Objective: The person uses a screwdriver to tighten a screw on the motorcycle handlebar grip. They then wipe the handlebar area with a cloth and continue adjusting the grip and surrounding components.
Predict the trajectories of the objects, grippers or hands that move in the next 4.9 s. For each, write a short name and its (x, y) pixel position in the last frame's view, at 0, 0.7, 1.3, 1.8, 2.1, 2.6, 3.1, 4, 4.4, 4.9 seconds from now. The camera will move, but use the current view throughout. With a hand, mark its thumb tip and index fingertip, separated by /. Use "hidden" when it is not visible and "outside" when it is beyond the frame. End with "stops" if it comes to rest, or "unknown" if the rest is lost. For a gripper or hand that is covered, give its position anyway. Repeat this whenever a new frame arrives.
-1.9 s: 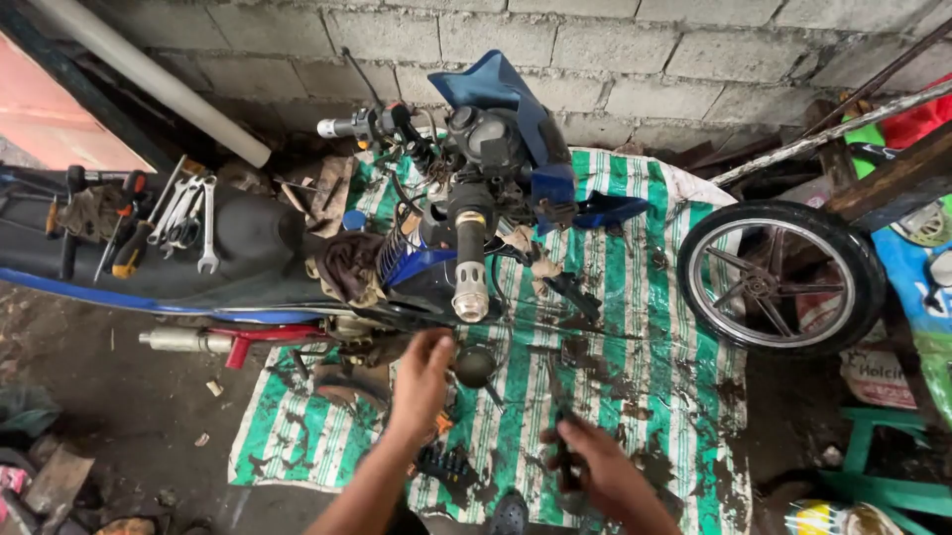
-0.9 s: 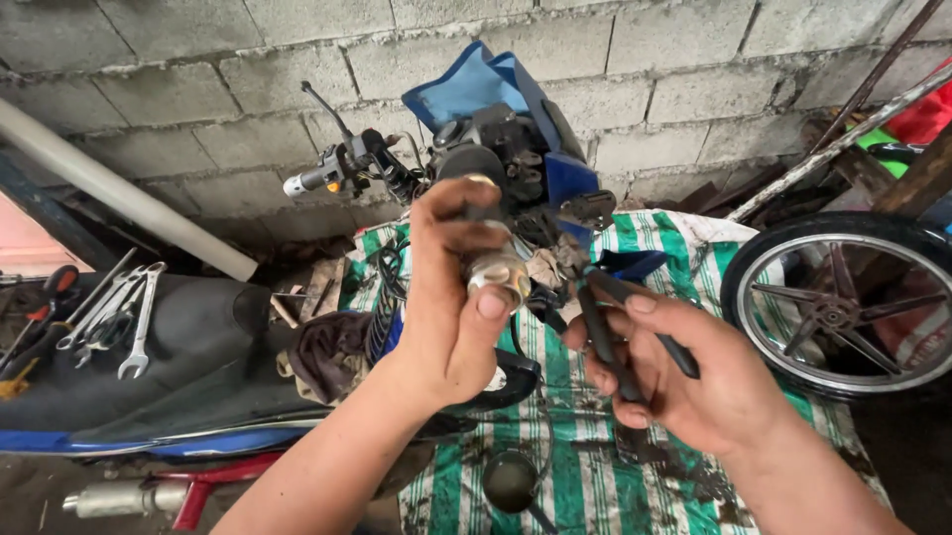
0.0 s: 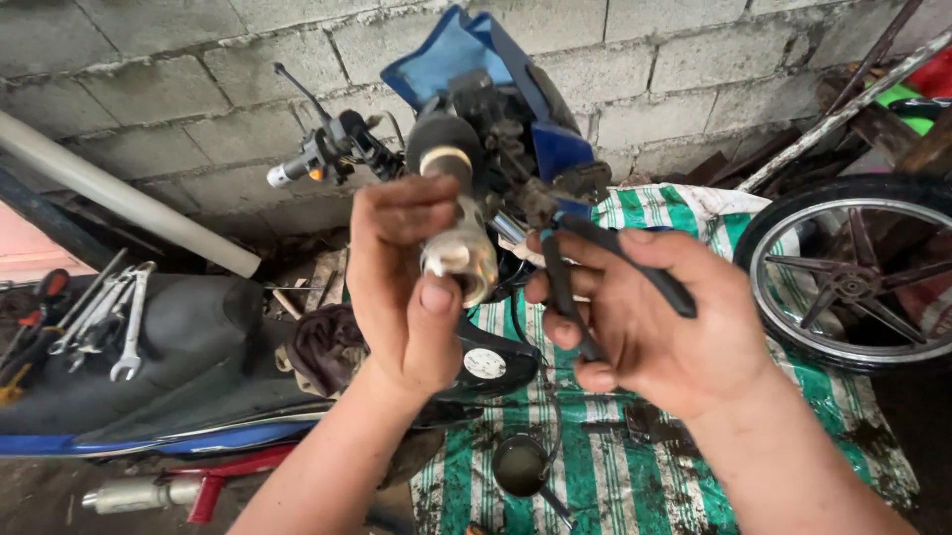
black-handled pliers: (583, 260) (576, 227) (562, 219) (552, 205) (544, 188) (545, 184) (547, 189) (555, 285) (588, 341) (579, 400)
left hand: (435, 288)/(447, 225) (450, 263)/(458, 213) (456, 275)/(458, 219) (455, 277)/(461, 221) (460, 275)/(465, 221) (452, 283)/(458, 228) (452, 278)/(457, 226) (460, 289)/(459, 226) (451, 289)/(451, 236) (454, 295)/(443, 232)
right hand: (627, 244)/(541, 255) (603, 197)/(538, 221) (588, 195)/(535, 220) (558, 174)/(531, 213) (557, 165)/(522, 205) (555, 166)/(524, 200) (544, 175)/(528, 202) (547, 259)/(538, 275) (620, 359)/(566, 347) (598, 398)/(557, 370)

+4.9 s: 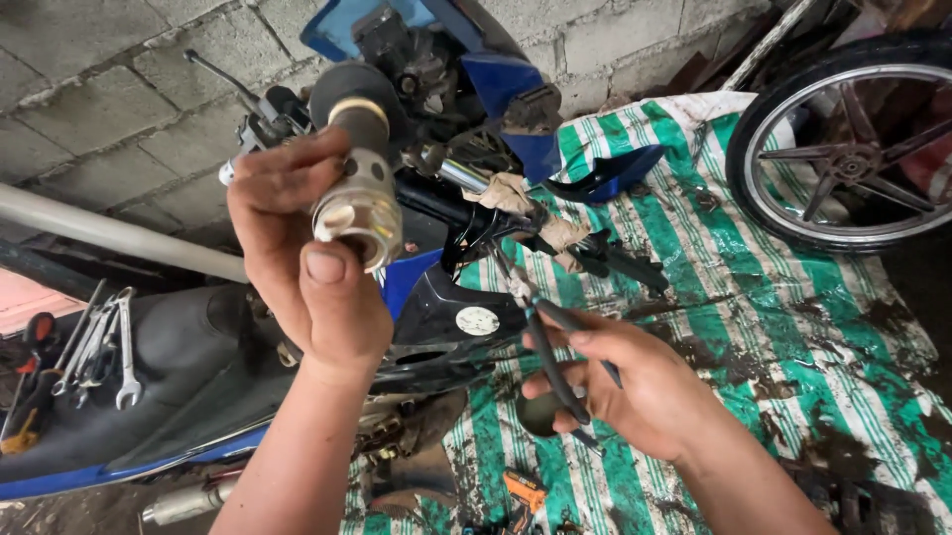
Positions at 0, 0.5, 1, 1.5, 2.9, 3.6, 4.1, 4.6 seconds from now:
black-handled pliers: (553, 339) (496, 210) (485, 182) (482, 157) (462, 157) (458, 182) (457, 191) (447, 188)
motorcycle handlebar with grips and gauges: (357, 101) (317, 57) (280, 59) (252, 67) (242, 63) (274, 64) (268, 78) (273, 72)
left hand: (323, 257)/(328, 190) (334, 261)/(350, 201) (327, 248)/(350, 193) (324, 253)/(343, 191) (330, 251)/(340, 188) (382, 260)/(363, 202) (377, 270)/(359, 215) (378, 267)/(357, 205)
right hand: (569, 332)/(530, 312) (522, 194)/(469, 197) (500, 155)/(462, 176) (496, 132)/(468, 150) (468, 119)/(474, 129) (450, 143)/(473, 172) (448, 169)/(468, 195) (428, 170)/(446, 194)

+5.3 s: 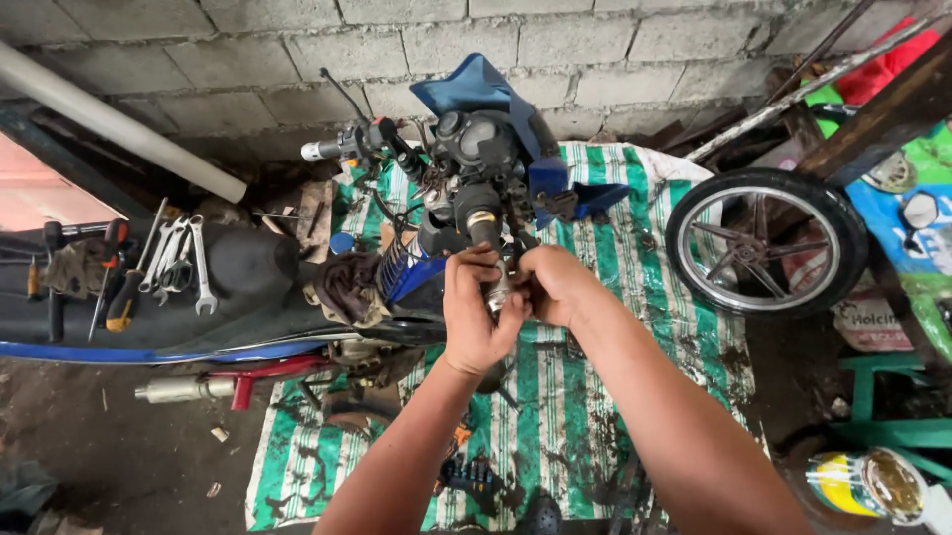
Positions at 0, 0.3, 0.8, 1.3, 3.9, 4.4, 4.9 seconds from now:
black-handled pliers: (513, 253) (514, 257) (513, 262) (531, 286) (10, 299) stops
camouflage cloth rag: (77, 267) (77, 267) (77, 267) (77, 267) (77, 267) (70, 267) outside
motorcycle handlebar with grips and gauges: (473, 193) (473, 198) (472, 199) (473, 197) (457, 183) stops
left hand: (515, 293)/(494, 284) (515, 293)/(493, 282) (509, 294)/(494, 286) (512, 292)/(495, 282) (3, 287)/outside (35, 261)/(31, 263) outside
right hand: (517, 278)/(511, 276) (514, 277)/(510, 278) (516, 279)/(513, 278) (524, 315)/(523, 310) unknown

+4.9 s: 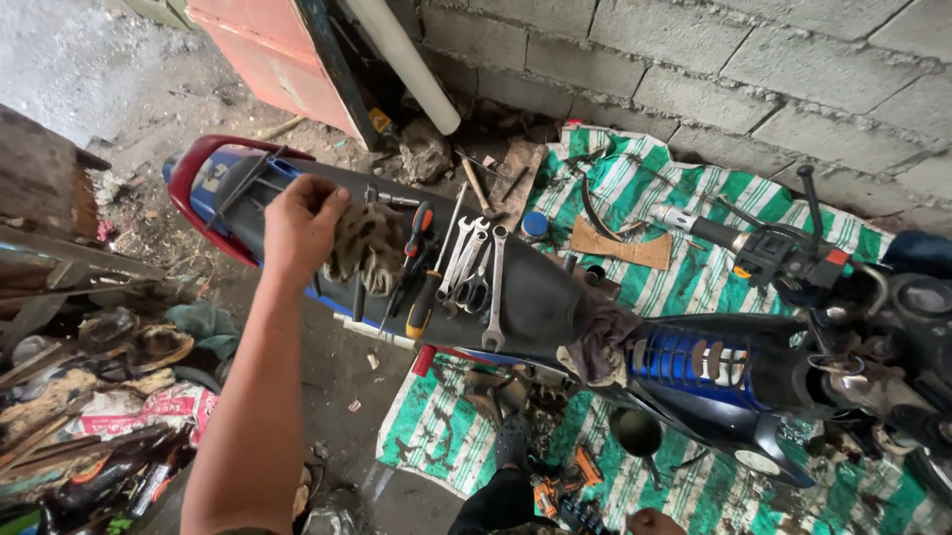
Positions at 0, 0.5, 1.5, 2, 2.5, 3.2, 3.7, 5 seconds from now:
camouflage cloth rag: (367, 245) (425, 318) outside outside outside outside outside outside
motorcycle handlebar with grips and gauges: (885, 327) (885, 327) (885, 327) (885, 327) (885, 327) (933, 437) outside outside
left hand: (341, 192)/(336, 195) (396, 246)/(388, 249) outside outside outside outside outside outside
right hand: (623, 505)/(625, 512) (623, 488)/(620, 473) outside outside outside outside outside outside

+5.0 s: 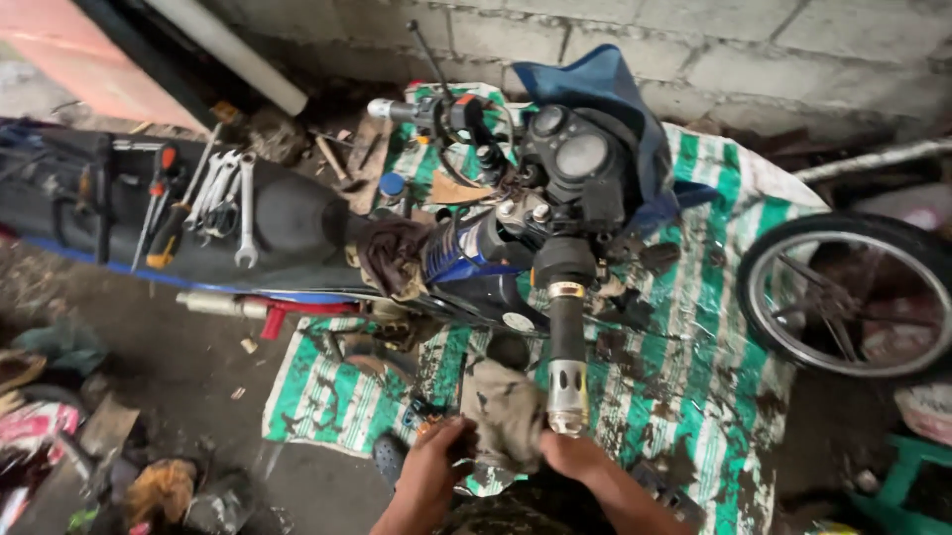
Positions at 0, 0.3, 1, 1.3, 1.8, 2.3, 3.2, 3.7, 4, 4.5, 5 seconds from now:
camouflage cloth rag: (503, 413) (616, 373) (663, 290) (672, 275) (678, 269) (660, 263) (648, 252) (641, 247) (643, 254) (580, 321) (613, 311)
left hand: (465, 430)/(480, 426) (591, 353)/(583, 367) (599, 260)/(610, 280) (600, 255)/(603, 272) (594, 262)/(597, 279) (597, 260)/(603, 277) (595, 253)/(605, 270) (591, 256)/(599, 268) (602, 274)/(609, 284) (513, 392)/(502, 378) (586, 394)/(579, 352)
right hand: (535, 440)/(524, 421) (617, 380)/(612, 354) (648, 298)/(634, 300) (646, 282)/(639, 285) (662, 272)/(641, 275) (654, 263)/(638, 268) (630, 248)/(609, 255) (629, 249)/(605, 267) (620, 254)/(598, 268) (586, 277)/(572, 279) (593, 316)/(606, 316)

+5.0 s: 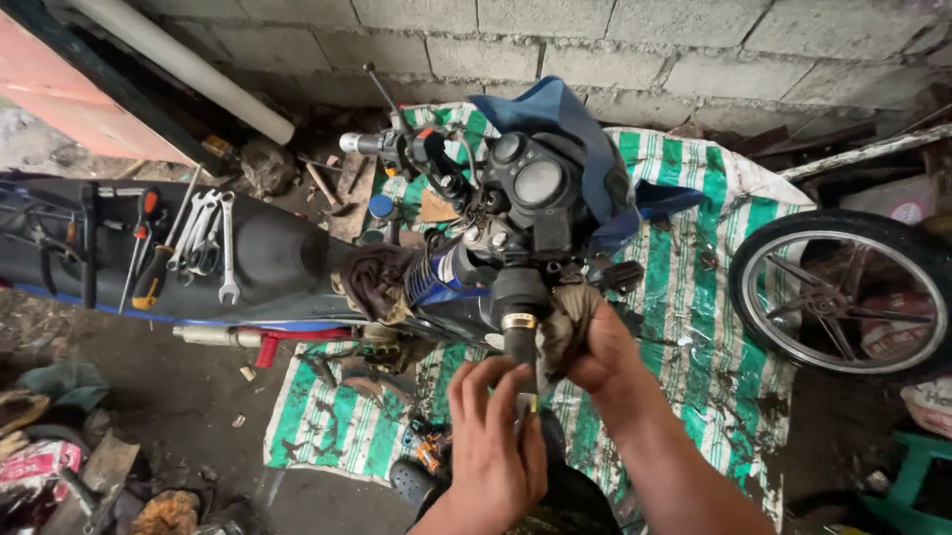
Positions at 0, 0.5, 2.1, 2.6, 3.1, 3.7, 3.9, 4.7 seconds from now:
black-handled pliers: (46, 256) (46, 256) (46, 256) (259, 353) (486, 456) (652, 334) (646, 303) (638, 292)
camouflage cloth rag: (565, 327) (504, 403) hidden hidden (294, 475) (560, 408) (571, 376) (586, 331)
left hand: (534, 414)/(524, 374) (423, 404)/(431, 413) unknown
right hand: (546, 334)/(558, 333) (488, 429)/(494, 423) (50, 287)/(61, 246) (50, 285)/(68, 253) (494, 500)/(490, 483) (685, 358)/(657, 360) (683, 332)/(659, 335) (691, 311)/(643, 310)

